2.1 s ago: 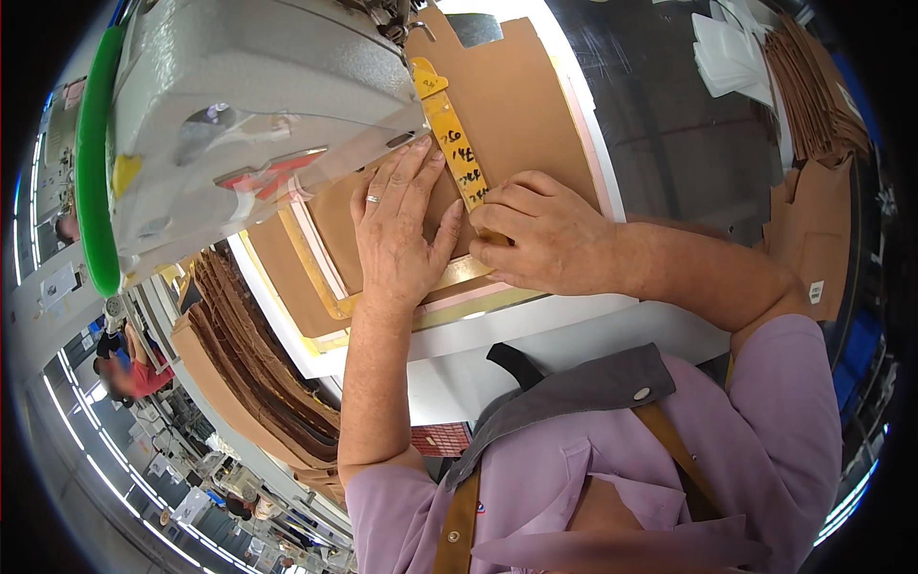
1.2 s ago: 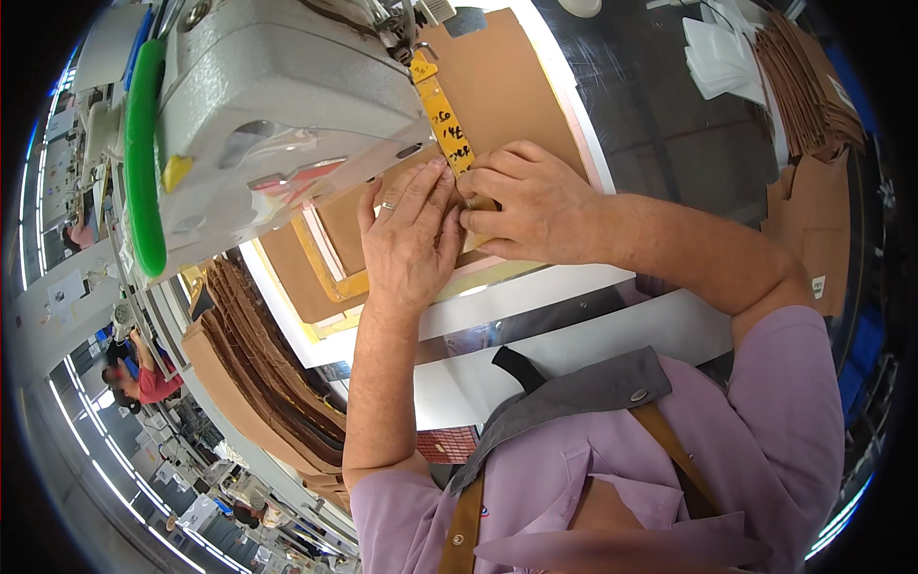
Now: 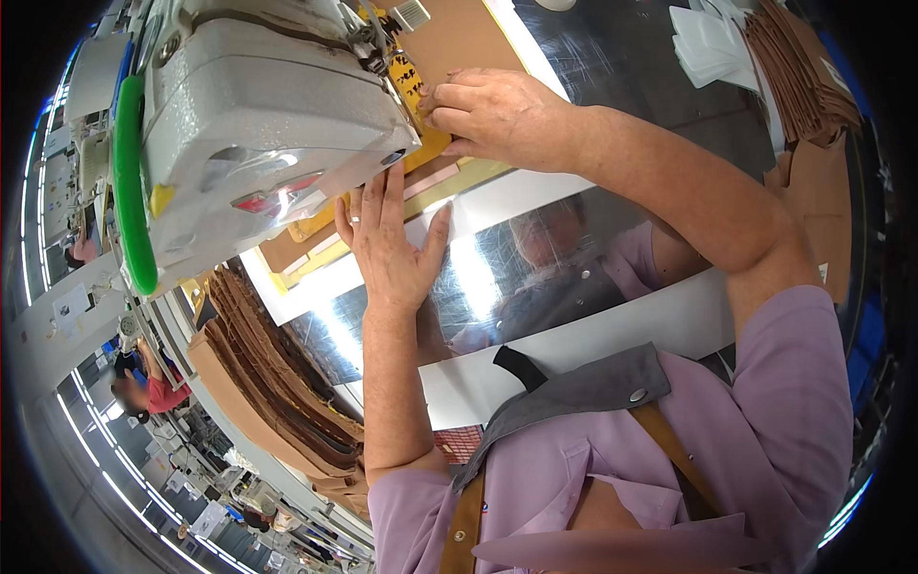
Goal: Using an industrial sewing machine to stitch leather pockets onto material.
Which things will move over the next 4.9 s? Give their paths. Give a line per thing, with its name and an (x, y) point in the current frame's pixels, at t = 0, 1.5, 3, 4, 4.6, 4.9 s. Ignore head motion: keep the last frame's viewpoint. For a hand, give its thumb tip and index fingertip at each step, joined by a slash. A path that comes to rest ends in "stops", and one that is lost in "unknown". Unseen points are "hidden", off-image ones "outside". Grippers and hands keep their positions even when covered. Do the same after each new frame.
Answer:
brown panel with stitched pocket: (430, 79) (455, 46) (599, 232) (608, 214) (822, 230) (836, 250)
left hand: (445, 211)/(398, 161) (391, 242)/(333, 229) (498, 339)/(469, 334) (506, 317)/(518, 295) (707, 353)/(733, 347) (576, 294)/(578, 277)
right hand: (455, 152)/(437, 122) (581, 73)/(582, 29) (717, 220)/(724, 194) (712, 179)/(724, 181) (868, 276)/(871, 267) (832, 215)/(834, 205)

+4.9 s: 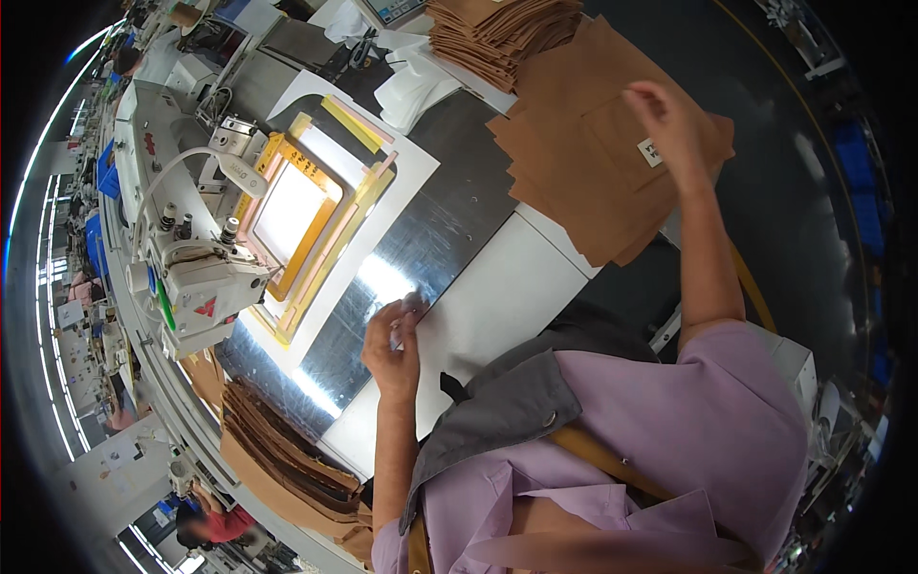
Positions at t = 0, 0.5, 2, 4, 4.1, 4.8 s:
thin white strip: hidden hidden (413, 80) (322, 255) stops
left hand: (408, 317)/(401, 305) (363, 345)/(359, 336) (370, 312)/(370, 304) (343, 295)/(315, 283) (345, 294)/(315, 280) (360, 288)/(319, 268)
right hand: (627, 100)/(630, 90) (424, 73)/(434, 63) (430, 84)/(434, 80) (349, 224)/(351, 214) (348, 225)/(350, 214) (379, 277)/(350, 236)

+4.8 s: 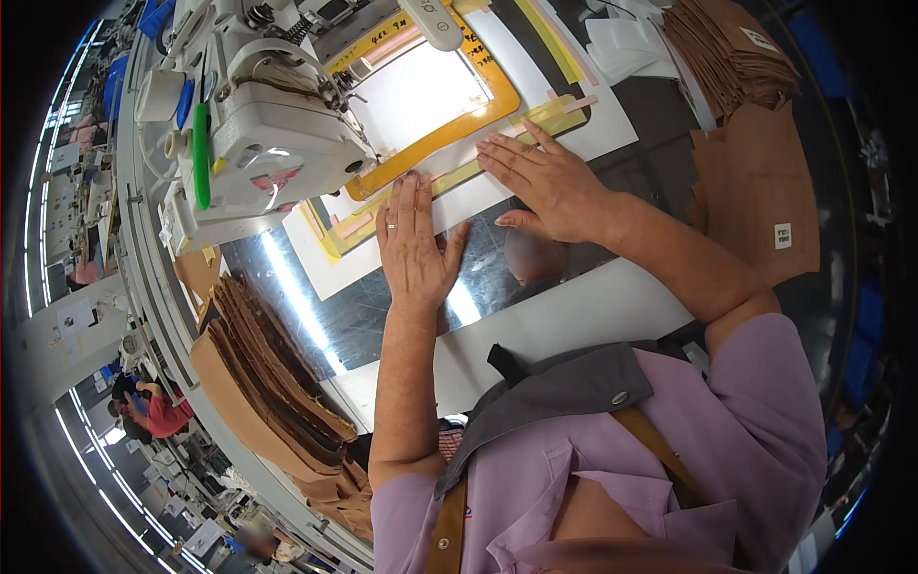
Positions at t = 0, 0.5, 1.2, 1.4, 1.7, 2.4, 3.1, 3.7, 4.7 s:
thin white strip: (438, 166) (433, 156) (442, 145) (475, 147) (442, 169) (442, 162) (446, 159) stops
left hand: (467, 222)/(421, 178) (517, 215)/(494, 154) (447, 175)/(469, 145) (458, 165)/(469, 144) (410, 213)/(413, 185) (396, 207)/(400, 181) (448, 211)/(422, 180) (455, 205)/(410, 168) (465, 198)/(401, 170)
right hand: (498, 220)/(483, 157) (504, 202)/(491, 134) (508, 193)/(489, 130) (506, 192)/(489, 130) (507, 195)/(486, 133) (510, 194)/(491, 129) (513, 194)/(495, 127) (507, 193)/(494, 128) (487, 172)/(496, 107)

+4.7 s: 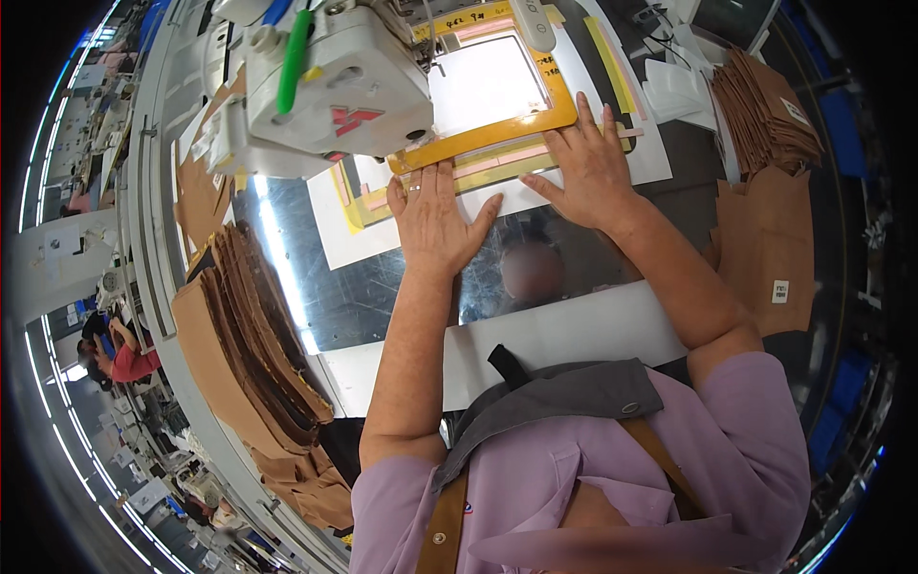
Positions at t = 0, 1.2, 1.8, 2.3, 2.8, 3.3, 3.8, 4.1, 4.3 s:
plain brown panel: (222, 373) (221, 397) (220, 377) (329, 346) (455, 330) (491, 310) (541, 244) (534, 219) (523, 195)
left hand: (498, 198)/(439, 157) (237, 380)/(235, 381) (215, 355)/(218, 353) (447, 359)/(446, 335) (373, 295)/(333, 274) (357, 275)/(344, 274) (396, 219)/(382, 199) (387, 190)/(373, 170) (377, 170)/(368, 157)
right hand: (524, 177)/(544, 118) (558, 175)/(571, 123) (588, 175)/(595, 136) (585, 249)/(591, 214) (544, 226)/(569, 181) (538, 207)/(560, 209) (583, 144)/(594, 152) (583, 120)/(595, 130) (572, 94)/(587, 103)

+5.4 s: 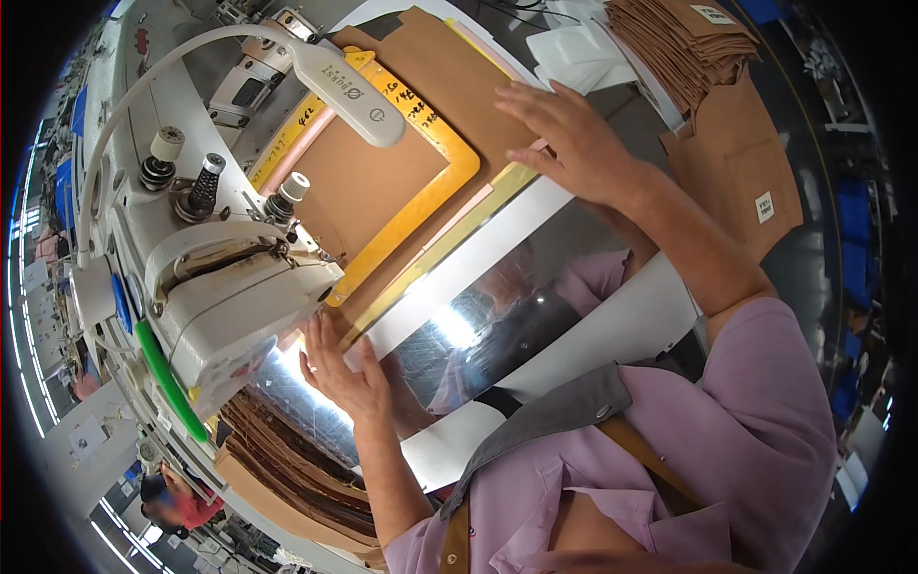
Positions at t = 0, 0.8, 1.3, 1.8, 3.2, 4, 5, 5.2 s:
plain brown panel: (409, 165) (388, 153) (387, 166) (376, 169) (381, 174) (372, 161) (361, 161) (362, 162)
left hand: (357, 334)/(317, 317) (375, 311)/(321, 291) (389, 319)/(328, 305) (377, 328)/(322, 317) (363, 335)/(323, 315) (354, 331)/(318, 315) (337, 341)/(304, 331) (337, 341)/(306, 331)
right hand: (514, 151)/(501, 102) (533, 163)/(516, 118) (539, 150)/(520, 108) unknown

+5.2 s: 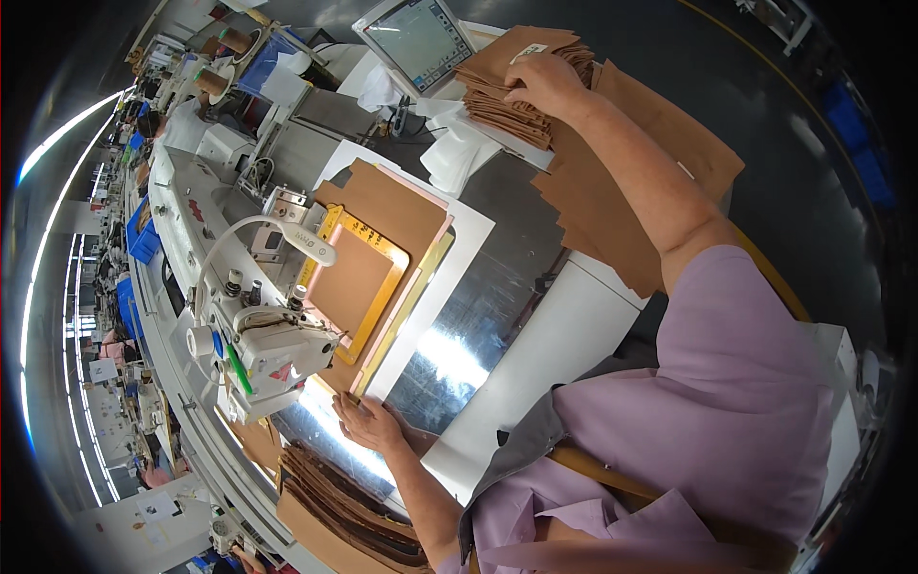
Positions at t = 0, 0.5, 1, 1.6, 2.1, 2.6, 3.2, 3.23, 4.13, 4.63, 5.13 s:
plain brown panel: (364, 270) (365, 268) (402, 314) stops
brown pocket piece with label: (519, 53) (521, 51) (425, 275) (395, 292) (359, 295) (355, 302) (351, 303) (351, 304) (357, 284) (356, 286) (359, 309)
left hand: (363, 398)/(342, 394) (364, 396)/(345, 391) (406, 330)/(408, 308) (395, 360)/(392, 351) (341, 362)/(329, 347) (327, 318)/(315, 306) stops
right hand: (508, 96)/(512, 86) (510, 78)/(517, 77) (449, 325)/(450, 319) (356, 292)/(359, 282) (319, 292)/(318, 287) (309, 287)/(308, 287) (312, 284)/(313, 283) (312, 284)/(313, 282) (350, 225)/(355, 220) (342, 222)/(343, 220) (337, 314)/(321, 299)

